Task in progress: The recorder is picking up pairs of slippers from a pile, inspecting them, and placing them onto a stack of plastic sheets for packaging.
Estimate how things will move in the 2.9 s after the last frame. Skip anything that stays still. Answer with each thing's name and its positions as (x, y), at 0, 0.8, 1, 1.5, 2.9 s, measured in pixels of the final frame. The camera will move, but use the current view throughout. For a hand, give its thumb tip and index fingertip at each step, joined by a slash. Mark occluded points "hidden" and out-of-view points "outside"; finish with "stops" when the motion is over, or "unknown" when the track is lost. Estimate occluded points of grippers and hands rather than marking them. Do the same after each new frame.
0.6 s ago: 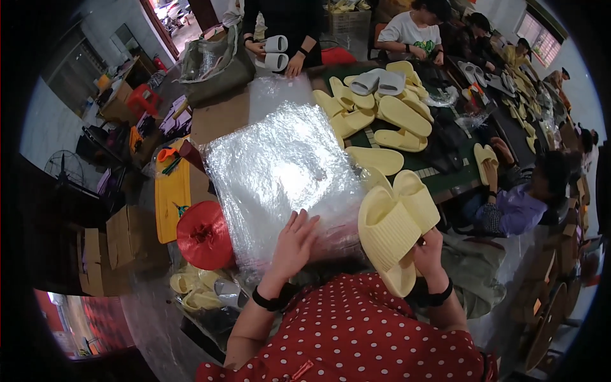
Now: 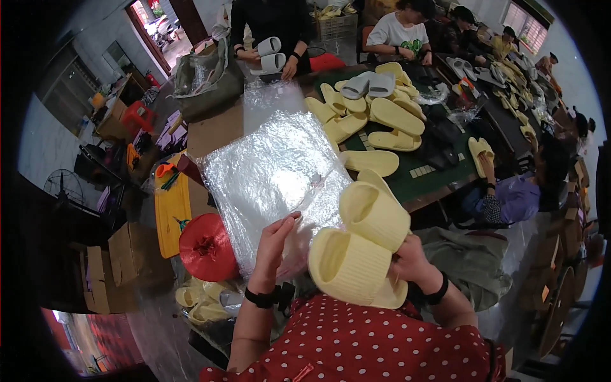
pair of yellow slippers: (364, 244) (316, 207) (302, 186) (284, 187) (294, 184)
clear plastic bag: (280, 191) (293, 195) (298, 192) (292, 196) (296, 191)
left hand: (289, 219)/(297, 215) (328, 251)/(337, 226) (327, 258)/(342, 234) (248, 252)/(248, 247) (272, 223)/(258, 223)
right hand: (374, 258)/(371, 238) (330, 220)/(331, 211) (307, 194)/(304, 189) (377, 281)/(369, 279) (351, 196)/(364, 182)

